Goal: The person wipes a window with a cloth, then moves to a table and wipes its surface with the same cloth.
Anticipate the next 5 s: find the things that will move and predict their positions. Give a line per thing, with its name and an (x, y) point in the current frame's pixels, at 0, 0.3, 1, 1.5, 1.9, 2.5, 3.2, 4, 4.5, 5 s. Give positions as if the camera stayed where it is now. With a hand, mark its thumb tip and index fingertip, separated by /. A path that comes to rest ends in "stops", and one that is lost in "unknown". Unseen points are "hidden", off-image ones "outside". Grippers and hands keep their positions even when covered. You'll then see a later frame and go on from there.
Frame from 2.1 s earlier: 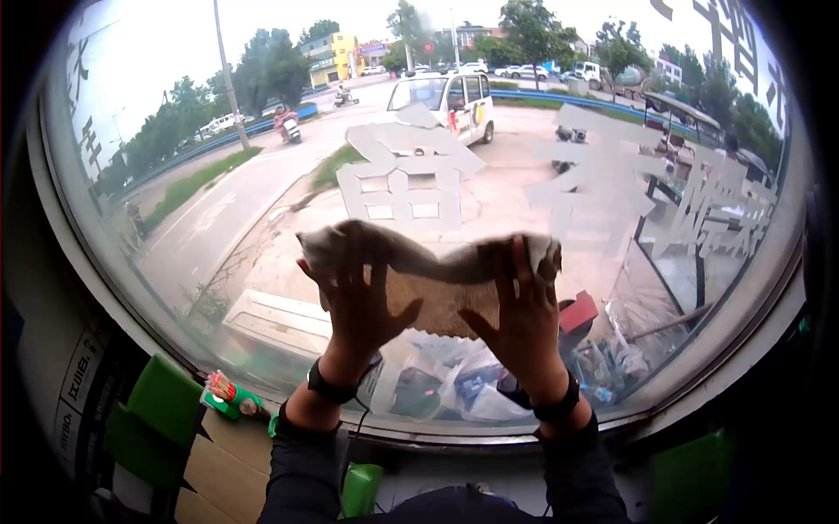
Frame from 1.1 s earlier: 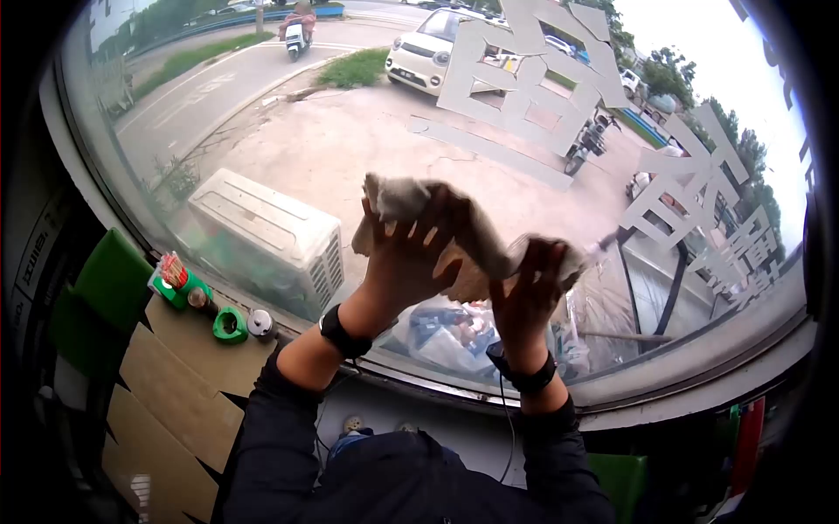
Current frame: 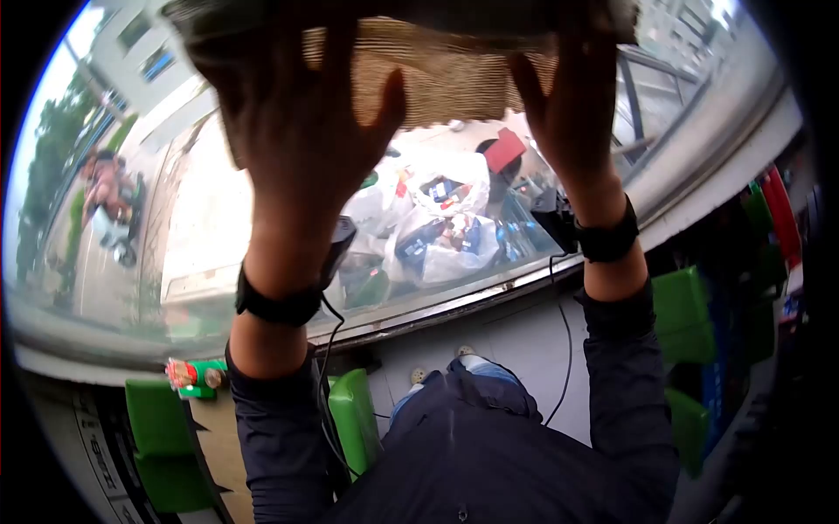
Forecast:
beige cleaning cloth: (419, 55) (576, 27) (674, 444) (687, 467) (678, 500) outside hidden hidden hidden hidden
left hand: (387, 53)/outside (551, 55)/outside (674, 431)/(675, 434) (701, 444)/(707, 450) (694, 482)/(693, 485) outside unknown
right hand: (528, 40)/outside (605, 76)/(608, 54) (668, 459)/(663, 458) (667, 486)/(665, 486) (664, 519)/(661, 517) outside unknown

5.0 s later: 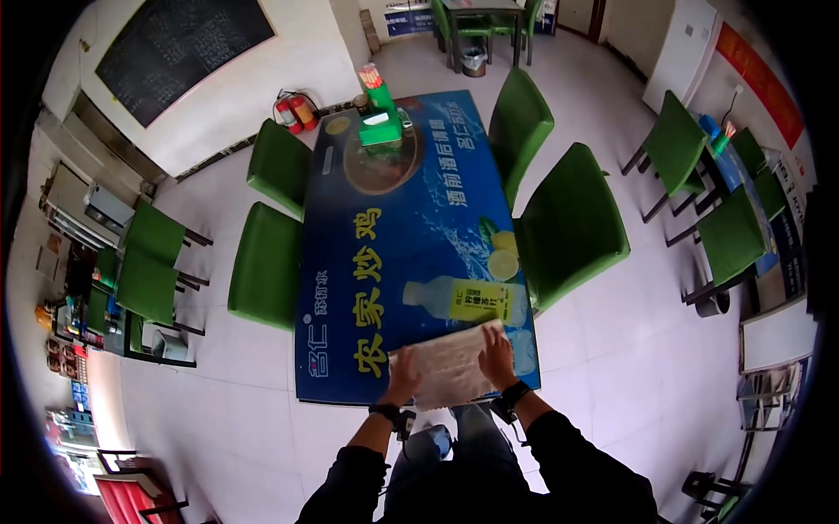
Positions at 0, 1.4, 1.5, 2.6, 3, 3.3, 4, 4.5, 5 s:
beige cleaning cloth: (448, 365) (344, 331) (330, 344) (328, 359) (350, 295) (455, 281) (497, 308) (357, 368) (328, 370)
left hand: (422, 373)/(413, 351) (338, 361)/(333, 343) (326, 377)/(322, 358) (324, 392)/(329, 372) (350, 321)/(344, 296) (441, 318)/(449, 294) (481, 346)/(494, 326) (332, 395)/(346, 379) (314, 398)/(327, 381)
right hand: (482, 351)/(485, 327) (358, 352)/(359, 333) (344, 366)/(342, 347) (333, 388)/(338, 370) (362, 321)/(369, 303) (466, 315)/(480, 296) (508, 335)/(529, 317) (352, 401)/(371, 381) (330, 406)/(342, 387)

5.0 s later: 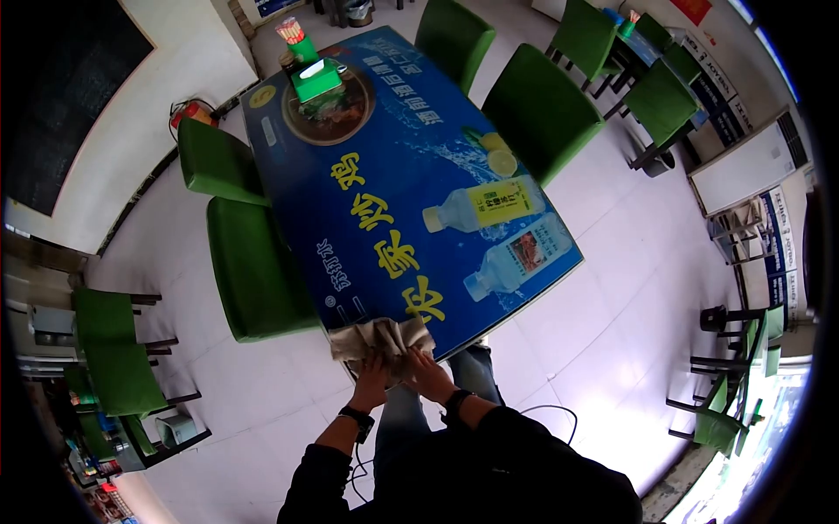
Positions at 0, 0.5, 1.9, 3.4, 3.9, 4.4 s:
beige cleaning cloth: (383, 345) (517, 266) (434, 314) (467, 151) (444, 126) (484, 241)
left hand: (384, 384)/(387, 358) (516, 309)/(523, 279) (429, 346)/(419, 323) (487, 165)/(474, 154) (472, 149)/(454, 134) (513, 267)/(498, 251)
right hand: (408, 380)/(409, 354) (533, 293)/(542, 268) (471, 323)/(465, 310) (479, 168)/(474, 154) (457, 144)/(452, 127) (505, 261)/(495, 241)

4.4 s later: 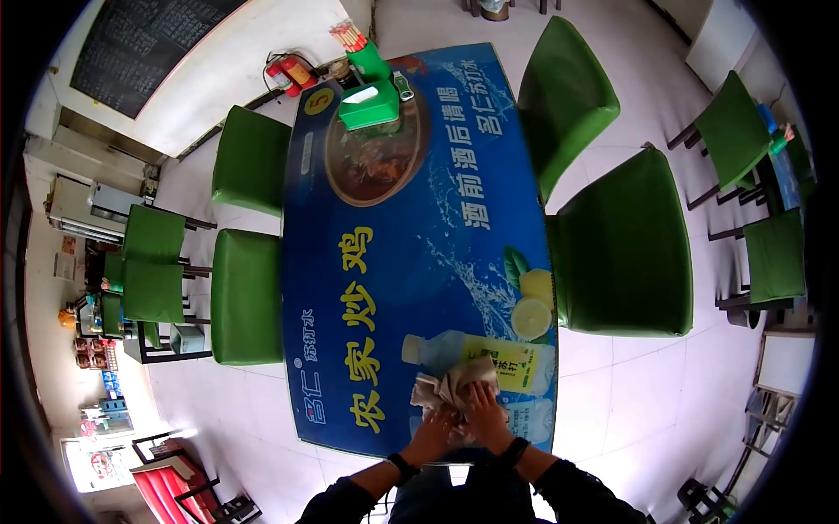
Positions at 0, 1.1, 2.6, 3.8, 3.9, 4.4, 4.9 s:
beige cleaning cloth: (455, 393) (332, 390) (321, 294) (409, 333) (393, 360) (330, 409) (344, 397)
left hand: (459, 437)/(459, 413) (329, 408)/(321, 386) (312, 331)/(310, 295) (397, 368)/(409, 343) (377, 393)/(391, 376) (321, 432)/(331, 415) (333, 411)/(340, 389)
right hand: (462, 423)/(467, 398) (341, 406)/(345, 385) (317, 337)/(327, 321) (394, 361)/(411, 350) (369, 383)/(386, 374) (312, 432)/(328, 426) (319, 419)/(343, 413)

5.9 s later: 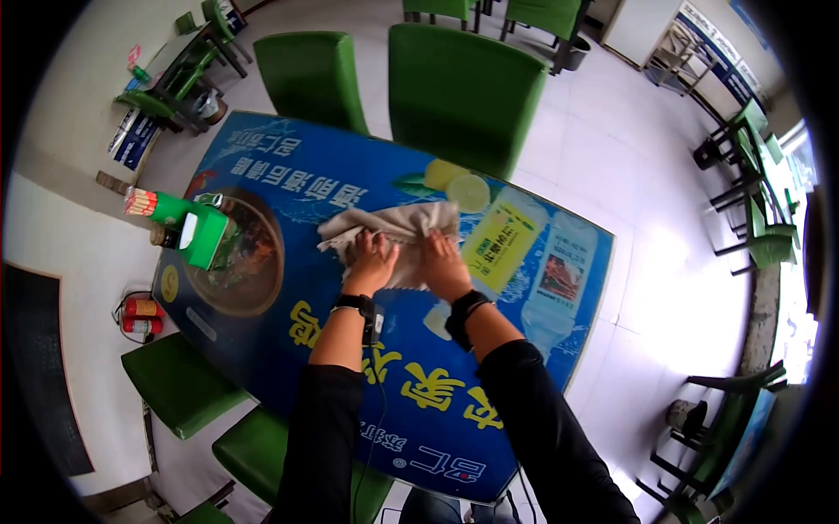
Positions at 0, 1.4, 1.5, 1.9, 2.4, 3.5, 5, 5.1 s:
beige cleaning cloth: (393, 237) (477, 464) (469, 461) (403, 408) (309, 312) (473, 471) outside outside
left hand: (397, 248)/(379, 234) (499, 488)/(487, 474) (492, 484)/(481, 470) (405, 437)/(385, 417) (316, 339)/(297, 318) (464, 490)/(470, 484) outside outside
right hand: (418, 268)/(427, 235) (495, 492)/(492, 468) (489, 489)/(486, 463) (426, 437)/(421, 405) (330, 342)/(329, 306) (456, 497)/(457, 490) outside outside

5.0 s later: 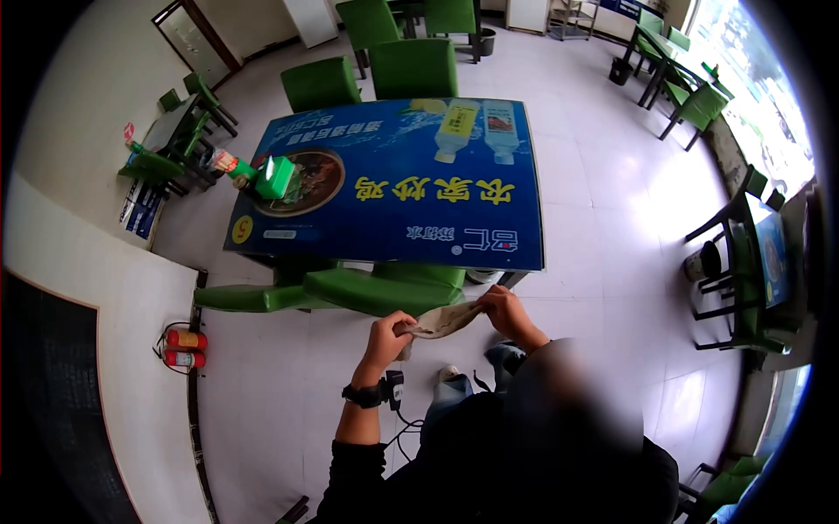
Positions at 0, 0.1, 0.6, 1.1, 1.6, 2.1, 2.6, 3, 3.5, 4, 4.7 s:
beige cleaning cloth: (443, 321) (462, 311) (527, 212) (512, 217) (498, 195) (486, 216) (495, 117) (506, 123) (473, 122) (399, 156) (452, 224)
left hand: (409, 332)/(414, 322) (429, 319)/(434, 310) (514, 256)/(513, 235) (521, 255)/(507, 238) (521, 211)/(504, 202) (517, 237)/(497, 232) unknown
right hand: (485, 307)/(478, 306) (502, 297)/(497, 295) (551, 229)/(543, 208) (541, 236)/(527, 221) (527, 199)/(510, 190) (521, 219)/(498, 212) (521, 119)/(505, 112) (529, 116)/(515, 109) (491, 116)/(477, 109) (412, 148)/(398, 145) (475, 205)/(459, 208)

